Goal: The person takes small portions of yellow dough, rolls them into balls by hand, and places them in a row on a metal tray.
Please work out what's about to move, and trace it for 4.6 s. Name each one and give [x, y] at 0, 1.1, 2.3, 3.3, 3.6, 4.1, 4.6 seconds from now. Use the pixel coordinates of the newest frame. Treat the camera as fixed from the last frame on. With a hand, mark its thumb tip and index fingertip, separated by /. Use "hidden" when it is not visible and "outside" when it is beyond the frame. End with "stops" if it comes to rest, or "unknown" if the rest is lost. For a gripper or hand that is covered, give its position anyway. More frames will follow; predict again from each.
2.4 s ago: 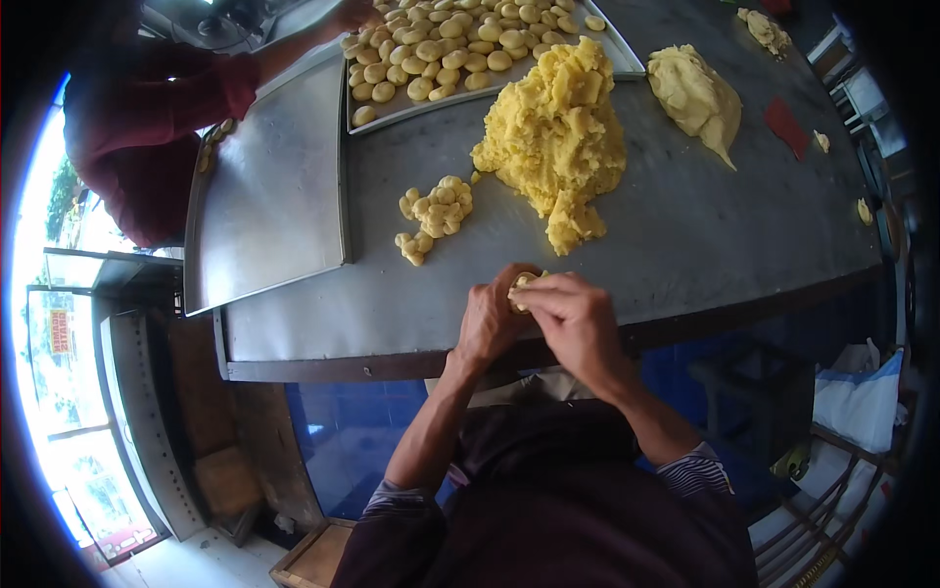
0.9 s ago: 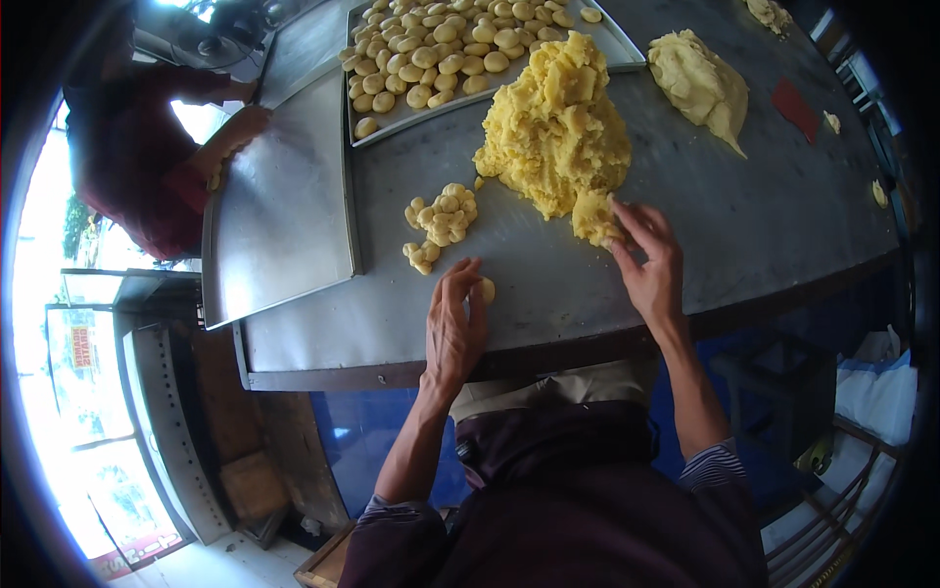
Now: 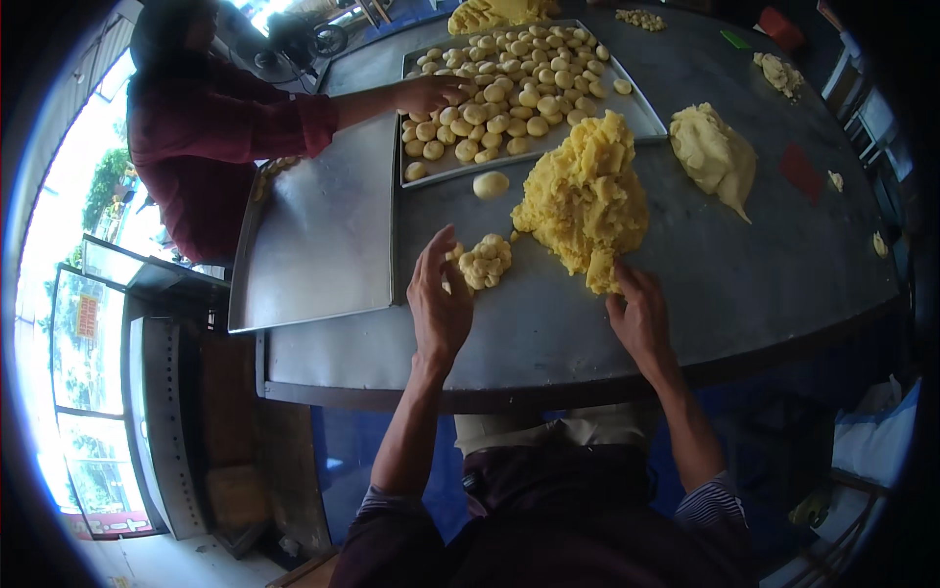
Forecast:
small pale dough ball: hidden hidden [570, 315] [548, 346] [548, 342] hidden hidden
left hand: [472, 269]/[461, 232] [542, 287]/[527, 266] [556, 319]/[564, 309] [566, 347]/[562, 327] [566, 334]/[564, 322] [500, 319]/[524, 331] [522, 327]/[523, 309]
right hand: [617, 295]/[618, 257] [644, 293]/[639, 270] [579, 328]/[577, 296] [553, 335]/[550, 300] [567, 321]/[564, 279] [653, 252]/[657, 222] [616, 303]/[613, 274]

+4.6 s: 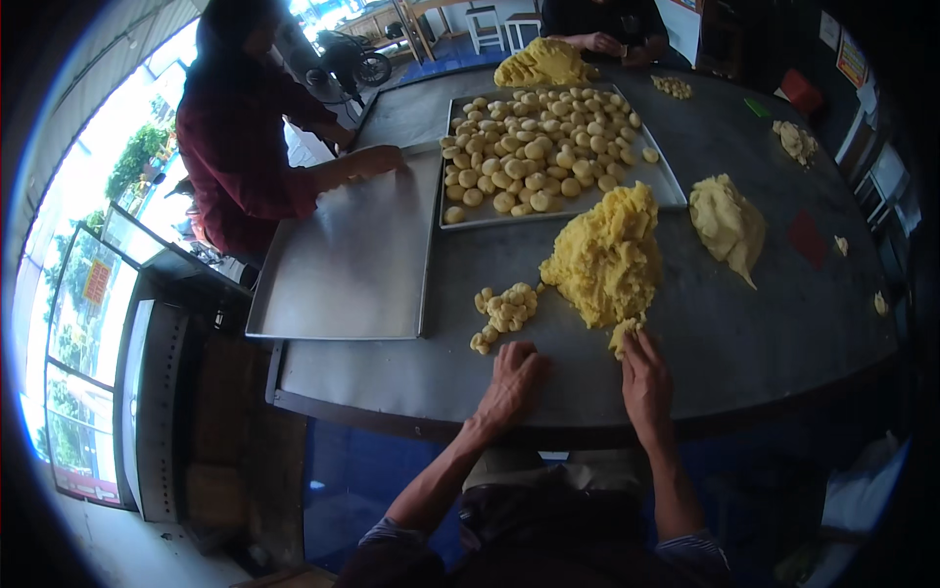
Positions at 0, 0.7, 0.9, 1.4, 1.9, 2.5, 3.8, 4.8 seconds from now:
small pale dough ball: hidden hidden hidden [480, 354] [500, 368] [524, 384] [581, 361] hidden
left hand: [542, 372]/[545, 356] [527, 333]/[524, 325] [509, 370]/[514, 348] [485, 358]/[473, 349] [544, 384]/[536, 369] [564, 352]/[553, 318] [576, 378]/[570, 357] [564, 360]/[568, 357]
right hand: [630, 358]/[630, 331] [635, 352]/[640, 320] [634, 347]/[634, 320] [632, 353]/[631, 326] [643, 359]/[644, 331] [662, 354]/[667, 325] [587, 381]/[578, 366] [643, 329]/[648, 308]

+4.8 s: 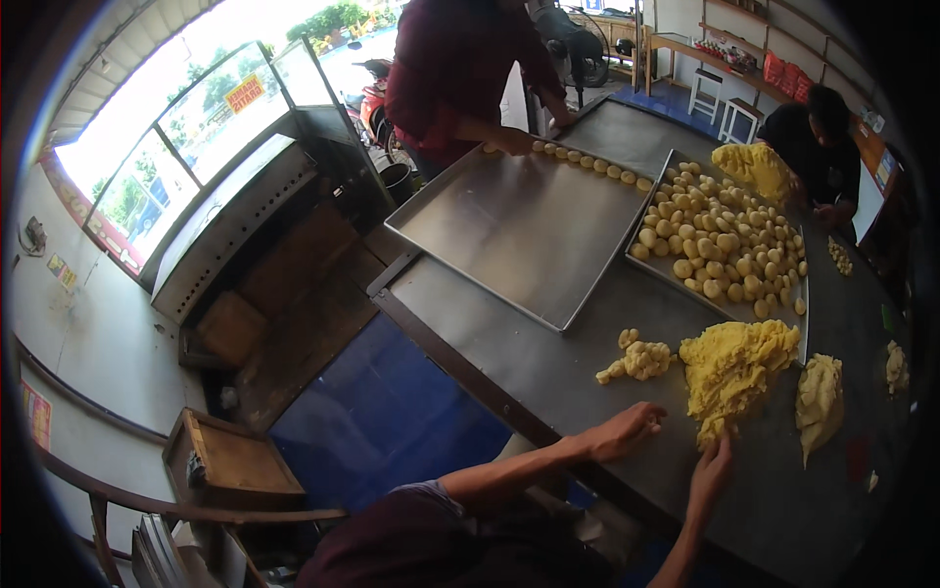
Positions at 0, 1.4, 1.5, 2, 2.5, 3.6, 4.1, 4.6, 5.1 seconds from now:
small pale dough ball: hidden hidden hidden [608, 369] hidden [621, 429] [682, 445] [657, 441] hidden
left hand: [657, 426]/[657, 425] [614, 339]/[619, 327] [611, 345]/[617, 336] [602, 378]/[610, 365] [653, 410]/[662, 378] [620, 431]/[622, 414] [678, 433]/[679, 428] [647, 448]/[652, 432] [661, 460]/[662, 447]
right hand: [714, 441]/[727, 427] [698, 450]/[710, 445] [702, 447]/[724, 436] [702, 460]/[719, 436] [706, 459]/[715, 435] [703, 482]/[720, 458] [681, 459]/[694, 436] [655, 451]/[658, 439] [651, 448]/[667, 428]

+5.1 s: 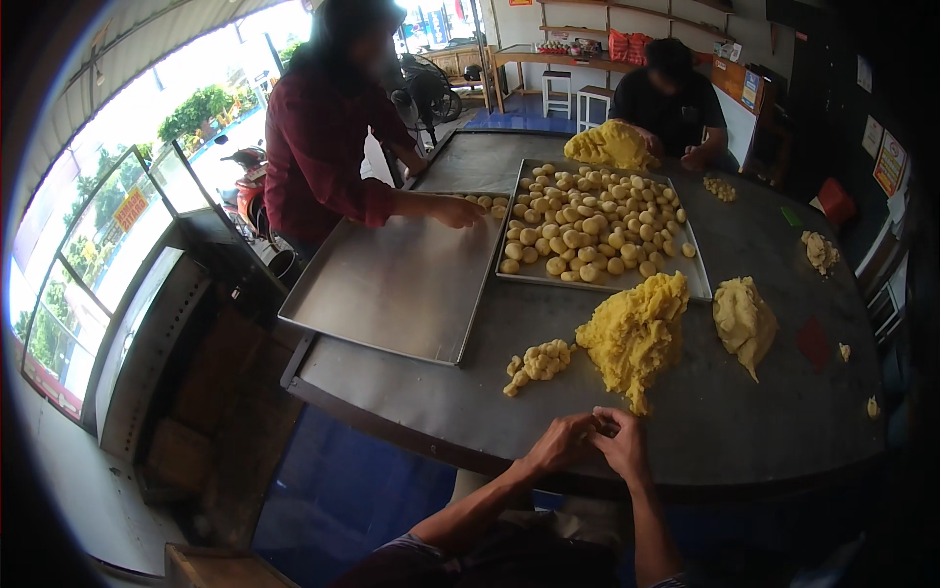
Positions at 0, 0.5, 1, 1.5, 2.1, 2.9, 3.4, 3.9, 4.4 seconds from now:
small crumbly yellow dough lump: hidden [638, 396] [651, 413] [645, 423] [648, 412] stops
left hand: [602, 441]/[599, 429] [573, 411]/[575, 409] [564, 419]/[567, 405] [580, 391]/[572, 387] [528, 391]/[532, 364] [505, 347]/[509, 341] [581, 408]/[575, 390] [588, 409]/[585, 380] [561, 428]/[555, 412]
right hand: [589, 434]/[598, 411] [634, 407]/[646, 382] [654, 421]/[658, 406] [648, 429]/[654, 400] [657, 420]/[662, 392] [661, 415]/[666, 395] [652, 425]/[653, 409] [663, 445]/[664, 417] [669, 435]/[675, 404]

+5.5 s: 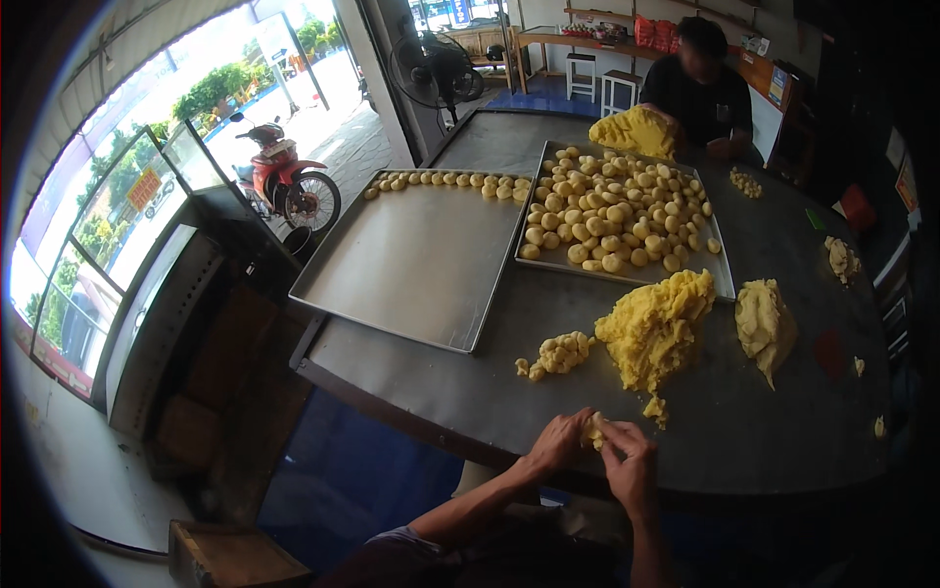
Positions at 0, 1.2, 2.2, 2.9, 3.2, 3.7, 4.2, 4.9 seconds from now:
small pale dough ball: [593, 431] hidden [528, 256] [500, 240] stops
small pale dough ball: hidden hidden hidden hidden hidden hidden [568, 412] [590, 415]
left hand: [595, 438]/[596, 420] [571, 418]/[578, 409] [528, 364]/[527, 327] [577, 386]/[573, 358] [585, 397]/[585, 367] [567, 399]/[570, 384] [572, 404]/[568, 397] [592, 425]/[589, 412]
right hand: [602, 444]/[602, 416] [651, 416]/[652, 385] [642, 429]/[652, 392] [650, 416]/[652, 397] [659, 417]/[657, 396] [663, 447]/[664, 422] [666, 433]/[670, 405] [599, 435]/[595, 414]

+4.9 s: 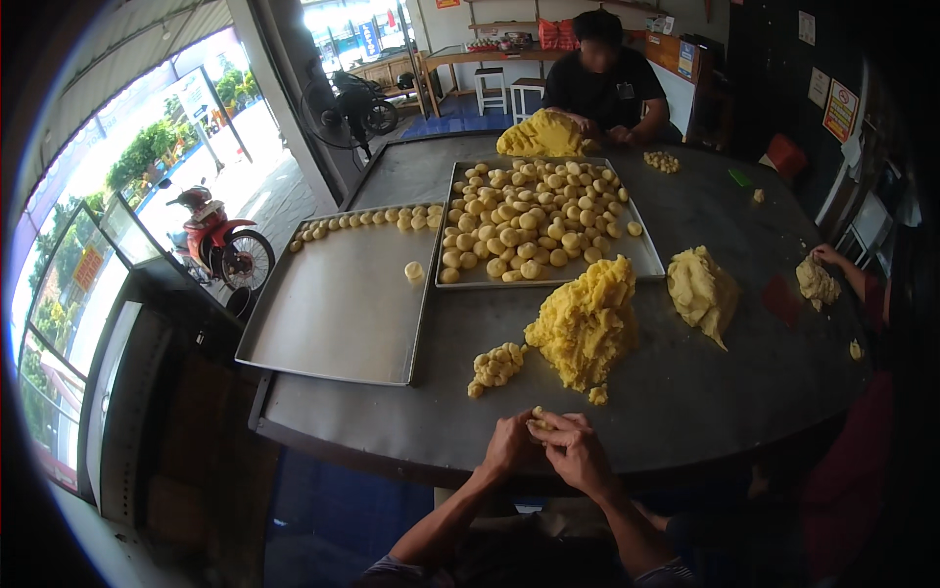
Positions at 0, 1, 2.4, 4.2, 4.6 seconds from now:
small pale dough ball: [538, 420] hidden [515, 434] hidden hidden
left hand: [543, 429]/[538, 417] [549, 426]/[544, 428] [514, 428]/[513, 401] [523, 396]/[516, 375] [512, 398]/[508, 386]
right hand: [549, 437]/[540, 419] [617, 360]/[648, 318] [615, 397]/[626, 368] [606, 408]/[614, 384] [625, 399]/[623, 388]

